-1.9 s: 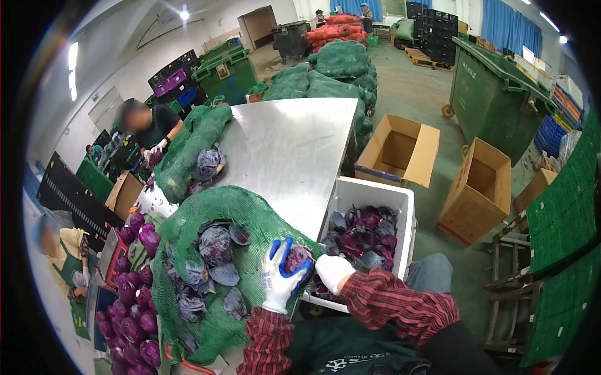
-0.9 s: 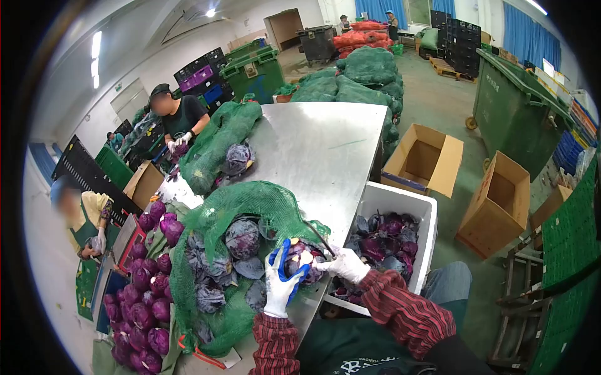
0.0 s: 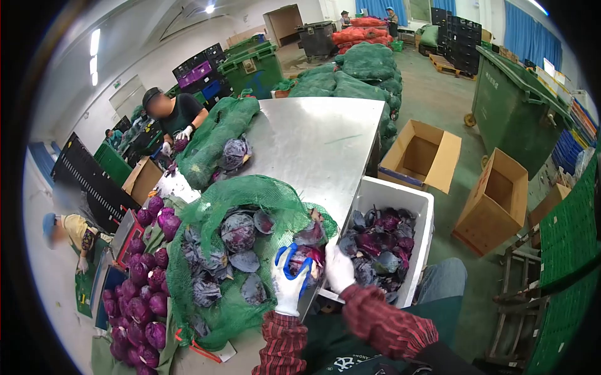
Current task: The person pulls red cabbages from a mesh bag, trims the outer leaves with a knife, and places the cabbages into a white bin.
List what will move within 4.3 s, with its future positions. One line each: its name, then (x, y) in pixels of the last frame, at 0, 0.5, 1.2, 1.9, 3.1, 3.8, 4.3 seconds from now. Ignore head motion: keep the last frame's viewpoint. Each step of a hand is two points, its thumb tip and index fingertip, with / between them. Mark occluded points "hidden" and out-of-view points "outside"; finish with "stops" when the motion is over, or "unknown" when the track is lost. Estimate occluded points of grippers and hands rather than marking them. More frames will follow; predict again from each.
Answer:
knife: hidden hidden (354, 214) (330, 225) (315, 241) (305, 244) (334, 244)
red cabbage: (303, 264) (294, 271) (305, 265) (315, 260) (301, 269) stops
left hand: (307, 264)/(293, 249) (283, 271)/(273, 255) (314, 276)/(299, 250) (320, 281)/(310, 249) (296, 276)/(280, 262) (303, 261)/(291, 248) (295, 274)/(283, 258)
right hand: (325, 251)/(326, 249) (320, 240)/(319, 249) (346, 234)/(348, 236) (335, 246)/(335, 251) (310, 268)/(311, 249) (314, 260)/(322, 257) (325, 258)/(337, 251)

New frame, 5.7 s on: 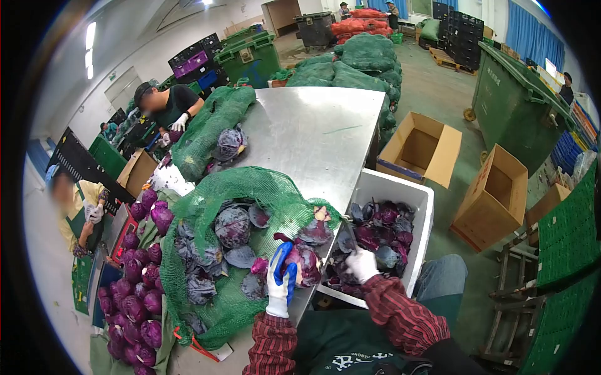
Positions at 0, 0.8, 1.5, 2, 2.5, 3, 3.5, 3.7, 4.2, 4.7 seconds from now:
knife: (352, 236) (349, 233) (338, 236) (327, 238) (324, 222) (331, 215) (338, 209) (341, 209) (316, 229) (315, 242)
red cabbage: (301, 265) (306, 262) (312, 268) (299, 257) (312, 252) stops
left hand: (297, 265)/(286, 246) (308, 267)/(298, 245) (316, 284)/(308, 254) (296, 272)/(278, 253) (316, 257)/(305, 233) (306, 240)/(303, 229) (311, 245)/(307, 234) (303, 248)/(299, 232) (314, 249)/(304, 230) (315, 249)/(308, 229)
right hand: (346, 257)/(347, 256) (346, 253)/(348, 250) (333, 249)/(335, 249) (311, 264)/(316, 255) (329, 241)/(327, 237) (329, 249)/(336, 226) (341, 215)/(343, 234) (348, 216)/(344, 235) (330, 237)/(324, 235) (325, 253)/(326, 232)

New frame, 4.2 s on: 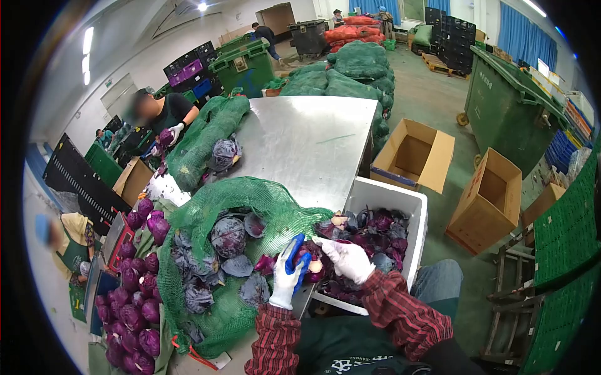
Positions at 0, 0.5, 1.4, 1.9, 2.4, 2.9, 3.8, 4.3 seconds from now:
knife: (311, 238) (310, 251) (328, 236) (311, 248) (352, 237) (326, 254) (357, 255) (353, 267)
red cabbage: (309, 262) (309, 261) (302, 271) (301, 267) (298, 270) (288, 281) (128, 278) (128, 278)
left hand: (309, 258)/(299, 239) (310, 258)/(303, 238) (316, 286)/(297, 256) (301, 267)/(285, 251) (286, 274)/(280, 256) (251, 286)/(274, 267) (106, 314)/(106, 307) (210, 279)/(202, 254)
right hand: (325, 246)/(319, 244) (320, 262)/(321, 241) (321, 247)/(323, 246) (306, 271)/(322, 259) (350, 263)/(349, 254) (325, 273)/(325, 277) (356, 275)/(356, 283) (352, 285)/(354, 291)

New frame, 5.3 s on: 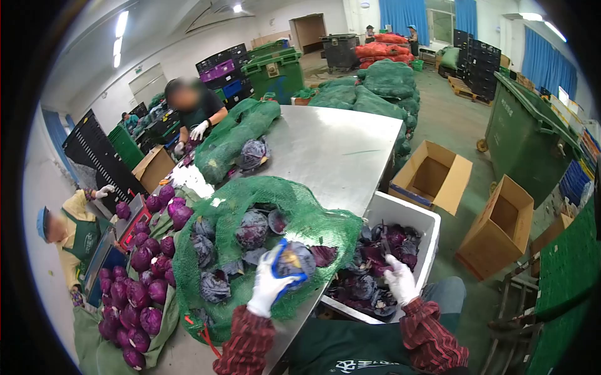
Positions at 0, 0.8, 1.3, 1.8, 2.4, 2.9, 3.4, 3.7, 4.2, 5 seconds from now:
knife: (387, 247) (342, 255) (346, 258) (348, 258) (350, 258) (315, 252) (331, 231) (319, 256) (333, 241) (328, 246)
red cabbage: (294, 262) (321, 251) (325, 252) (307, 263) (303, 267) (306, 267) (303, 272) (305, 271) (306, 271) (314, 273)
left hand: (300, 279)/(281, 245) (336, 246)/(323, 224) (335, 247)/(328, 233) (301, 267)/(295, 248) (301, 258)/(299, 245) (308, 257)/(304, 246) (298, 267)/(294, 255) (303, 267)/(291, 254) (306, 270)/(296, 257) (318, 279)/(305, 258)
right hand: (387, 273)/(390, 258) (347, 266)/(348, 267) (350, 269)/(351, 268) (372, 254)/(372, 256) (346, 268)/(347, 267) (321, 263)/(324, 258) (338, 239)/(337, 248) (328, 266)/(325, 264) (340, 248)/(340, 262) (336, 254)/(335, 256)

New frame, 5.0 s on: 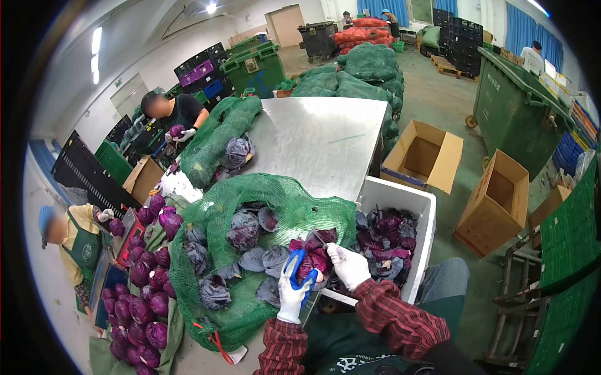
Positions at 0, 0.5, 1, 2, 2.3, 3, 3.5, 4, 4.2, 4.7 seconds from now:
knife: (321, 240) (324, 245) (333, 252) (320, 229) (324, 229) (320, 245) (334, 239) (346, 240) (344, 238) (342, 229)
red cabbage: (310, 269) (311, 268) (302, 265) (313, 260) (315, 260) (310, 269) (309, 264) (306, 259) (305, 260) (293, 257)
left hand: (315, 275)/(298, 255) (325, 282)/(311, 255) (291, 264)/(301, 252) (325, 270)/(307, 244) (329, 273)/(319, 241) (322, 285)/(305, 253) (320, 271)/(301, 245) (316, 274)/(296, 247) (316, 275)/(297, 249) (271, 260)/(282, 244)
right hand: (330, 248)/(330, 249) (329, 251)/(333, 252) (314, 262)/(323, 246) (325, 241)/(333, 248) (328, 240)/(334, 246) (324, 255)/(332, 253) (329, 253)/(333, 253) (347, 258)/(348, 260) (337, 252)/(340, 257) (335, 247)/(338, 250)

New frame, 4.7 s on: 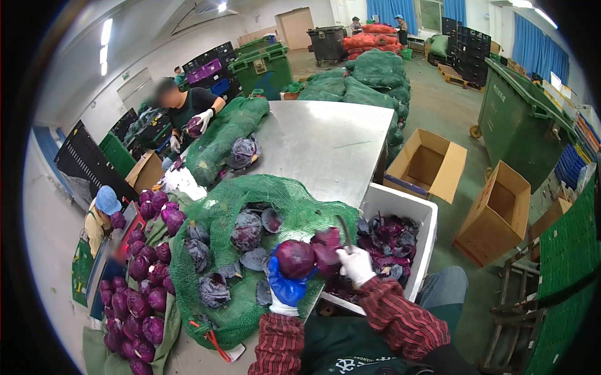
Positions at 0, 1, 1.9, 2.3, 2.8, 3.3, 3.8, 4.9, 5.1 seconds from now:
knife: (345, 233) (316, 247) (364, 255) (361, 266) (364, 255) (346, 234) (328, 231) (332, 259) (333, 264)
red cabbage: (295, 259) (272, 294) (139, 267) stops
red cabbage: (246, 231) (246, 231) (246, 231) (246, 231) (276, 234) (318, 250) (320, 258) (309, 264) (311, 263)
left hand: (274, 260)/(285, 245) (229, 305)/(243, 281) (115, 299)/(116, 291) (235, 275)/(231, 265) (292, 269)/(292, 250) (303, 272)/(299, 258) (323, 269)/(312, 243) (312, 273)/(296, 243) (317, 269)/(299, 241)
right hand: (337, 250)/(340, 254) (322, 267)/(324, 268) (361, 276)/(362, 275) (361, 283)/(360, 274) (358, 270)/(361, 265) (334, 254)/(338, 250) (329, 250)/(343, 236) (343, 267)/(344, 250) (334, 273)/(340, 274)

